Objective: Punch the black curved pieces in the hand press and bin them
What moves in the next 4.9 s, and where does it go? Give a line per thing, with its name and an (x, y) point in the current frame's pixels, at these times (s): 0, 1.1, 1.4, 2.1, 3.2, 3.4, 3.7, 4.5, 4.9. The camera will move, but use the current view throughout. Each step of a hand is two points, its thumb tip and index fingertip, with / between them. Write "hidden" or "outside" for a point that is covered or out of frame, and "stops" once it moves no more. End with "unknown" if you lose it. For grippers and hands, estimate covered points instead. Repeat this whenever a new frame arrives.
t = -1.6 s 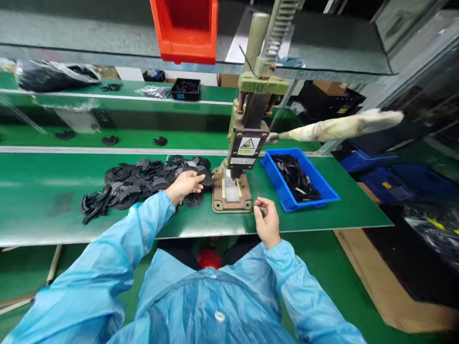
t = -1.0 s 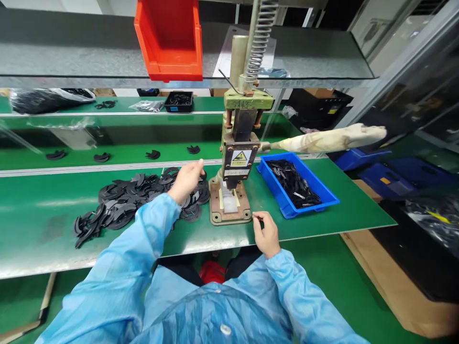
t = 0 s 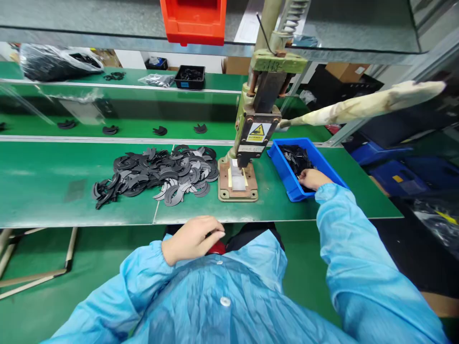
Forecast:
cloth-wrapped press lever: (362, 107) (362, 107) (362, 107) hidden (291, 162) (292, 161) (293, 162) stops
small black strip: (300, 177) (237, 213) (237, 209) (236, 174) stops
black curved piece: hidden hidden hidden hidden (205, 188) (209, 193) (209, 185) (234, 173) (234, 175)
left hand: (223, 233)/(224, 237) (236, 218)/(236, 214) (234, 214)/(236, 212) (231, 175)/(235, 175) (207, 197)/(201, 193) (207, 199)/(202, 198) (211, 193)/(202, 194) (236, 171)/(228, 169) (239, 172)/(230, 168)
right hand: (292, 178)/(298, 178) (241, 216)/(240, 211) (241, 213)/(241, 207) unknown

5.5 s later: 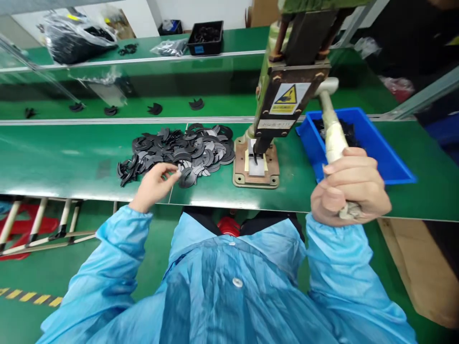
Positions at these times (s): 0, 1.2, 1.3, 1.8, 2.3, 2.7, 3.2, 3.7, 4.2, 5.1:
cloth-wrapped press lever: (334, 140) (335, 139) (334, 140) (335, 140) (335, 140) (337, 141) (335, 141) (336, 140) (337, 139) outside
black curved piece: (186, 179) (198, 173) (196, 171) (223, 186) (229, 189) (221, 202) (240, 153) (247, 153) (246, 153) (242, 160)
left hand: (181, 173)/(179, 168) (198, 180)/(198, 172) (197, 178)/(197, 169) (214, 183)/(222, 180) (231, 192)/(232, 185) (220, 210)/(230, 207) (246, 156)/(238, 156) (250, 156)/(244, 156) (253, 157)/(244, 156) (248, 157)/(242, 162)
right hand: (329, 192)/(329, 195) (327, 188)/(329, 196) (327, 188)/(329, 195) (326, 189)/(329, 195) (327, 190)/(330, 196) (327, 191)/(330, 196) (326, 190)/(330, 196) (329, 190)/(331, 196) (330, 190)/(332, 197) (354, 128)/(408, 87)

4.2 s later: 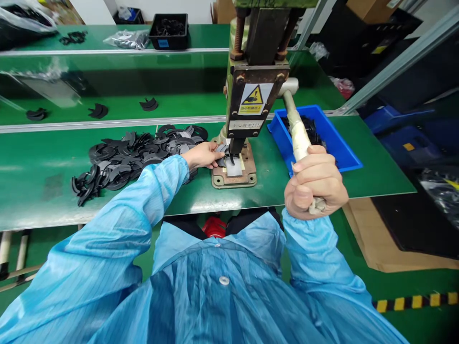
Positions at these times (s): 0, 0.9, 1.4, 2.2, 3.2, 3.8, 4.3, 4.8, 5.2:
cloth-wrapped press lever: (300, 137) (439, 29) stops
small black strip: (232, 156) (228, 160) (235, 194) (232, 197) hidden hidden hidden hidden hidden
black curved piece: (232, 159) (223, 161) (222, 202) (221, 211) (177, 108) stops
black curved piece: (222, 153) (218, 161) (221, 192) (219, 193) hidden hidden hidden hidden hidden
small black strip: hidden hidden hidden hidden hidden hidden (309, 151) (272, 182) (235, 216)
left hand: (229, 156)/(221, 156) (224, 158)/(218, 163) (229, 190)/(220, 193) (228, 192)/(215, 182) (180, 112)/(178, 112) unknown
right hand: (298, 187)/(300, 192) (313, 127)/(352, 88) (225, 193)/(227, 189) (233, 200)/(231, 198) (267, 177)/(263, 175) (315, 151)/(316, 150) (304, 148)/(309, 147) (275, 185)/(278, 177) (231, 219)/(233, 206)

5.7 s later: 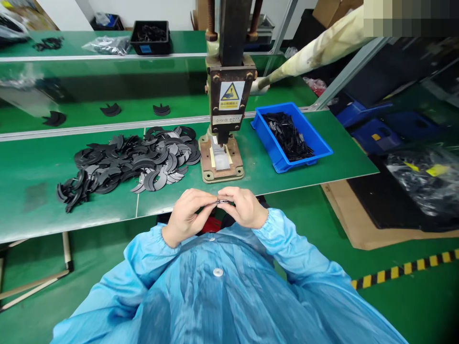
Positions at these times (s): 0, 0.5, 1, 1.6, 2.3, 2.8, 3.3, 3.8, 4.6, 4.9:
cloth-wrapped press lever: (323, 51) (346, 37) (288, 110) (270, 125) (269, 124) (271, 125) (273, 126) (275, 128) (274, 126) (273, 124)
small black strip: (221, 201) (216, 151) (220, 151) stops
black curved piece: hidden hidden hidden hidden (146, 178) (148, 170) (207, 151) (215, 152) stops
left hand: (213, 206)/(218, 202) (210, 153)/(213, 153) (213, 154)/(219, 154) (147, 177)/(147, 171) (156, 179)/(146, 172) (150, 174)/(146, 177) (212, 149)/(205, 153) (222, 151)/(216, 147) (221, 152)/(216, 151) (221, 151)/(216, 152)
right hand: (218, 208)/(217, 193) outside (298, 135)/(299, 150) (270, 168)/(275, 172) stops

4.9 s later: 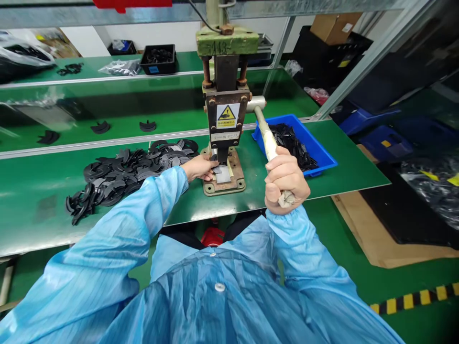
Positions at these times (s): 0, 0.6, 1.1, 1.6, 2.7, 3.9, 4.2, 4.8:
cloth-wrapped press lever: (269, 141) (267, 143) (263, 143) (264, 143) (266, 144) (267, 140) (329, 59) (329, 67)
small black strip: (222, 163) (222, 163) (222, 163) (222, 163) (222, 163) (222, 163) (218, 165) (225, 197)
black curved piece: (215, 165) (218, 166) (218, 166) (218, 166) (218, 166) (218, 166) (213, 166) (215, 200)
black curved piece: hidden hidden (162, 192) (167, 192) (210, 160) (212, 164) (206, 167) (206, 197)
left hand: (221, 164)/(217, 164) (172, 166)/(174, 161) (169, 199)/(164, 195) (172, 195)/(171, 195) (215, 162)/(209, 165) (218, 164)/(209, 167) (214, 165)/(204, 171) (214, 198)/(202, 202)
right hand: (267, 184)/(272, 190) (264, 186)/(271, 188) (265, 184)/(272, 187) (265, 185)/(272, 187) (268, 185)/(272, 188) (276, 180)/(279, 176) (300, 113)/(337, 68) (211, 199)/(215, 194)

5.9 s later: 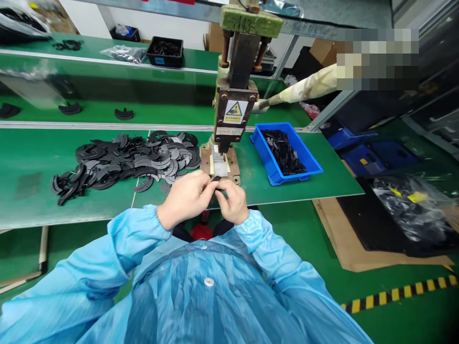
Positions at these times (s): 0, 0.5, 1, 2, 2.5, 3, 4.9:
black curved piece: (217, 182) (205, 173) (179, 114) stops
small black strip: hidden hidden hidden (283, 164) (279, 158) (218, 198) (220, 159)
left hand: (216, 183)/(204, 193) (211, 168)/(202, 176) (184, 116)/(180, 118) (175, 196)/(168, 205) (179, 195)/(174, 204) (213, 202)/(217, 197) (216, 160)/(218, 161)
right hand: (218, 192)/(216, 189) (237, 183)/(239, 176) (251, 180)/(250, 178) (277, 157)/(281, 156) (276, 158)/(274, 158) (221, 201)/(218, 180) unknown

